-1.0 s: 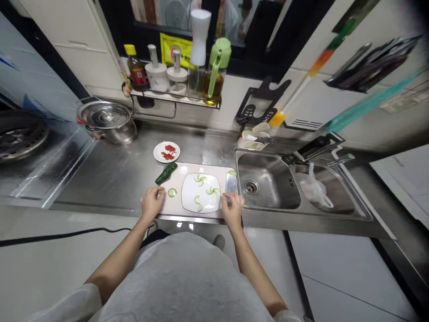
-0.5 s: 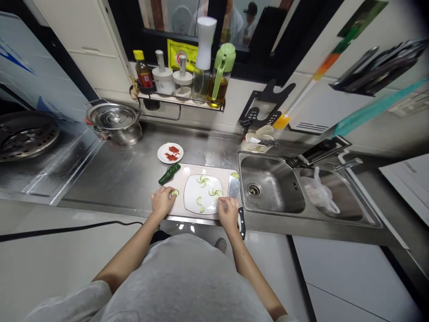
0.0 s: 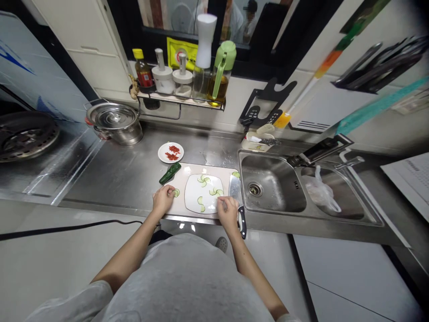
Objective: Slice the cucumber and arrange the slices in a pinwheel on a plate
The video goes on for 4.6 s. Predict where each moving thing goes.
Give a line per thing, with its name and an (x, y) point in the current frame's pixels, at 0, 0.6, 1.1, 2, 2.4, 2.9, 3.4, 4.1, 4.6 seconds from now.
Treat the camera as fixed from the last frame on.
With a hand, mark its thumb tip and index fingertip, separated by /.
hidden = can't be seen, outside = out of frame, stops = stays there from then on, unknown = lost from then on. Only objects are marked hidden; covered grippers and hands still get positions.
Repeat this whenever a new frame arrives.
thin cucumber slice: (174, 191) (189, 190) (191, 196) (191, 200) (193, 200) (195, 199) (201, 201) stops
left hand: (174, 192)/(174, 191) (189, 192)/(188, 187) (189, 189)/(189, 191) (192, 197)/(190, 188) (194, 196)/(191, 188) (195, 199)/(193, 187) (196, 202)/(200, 200) (197, 204)/(200, 205) (198, 204)/(200, 205)
right hand: (220, 201)/(217, 199) (191, 192)/(190, 189) (193, 193)/(194, 195) (195, 201)/(195, 204) (196, 200)/(197, 203) (198, 200)/(200, 202) (204, 201)/(205, 202) stops

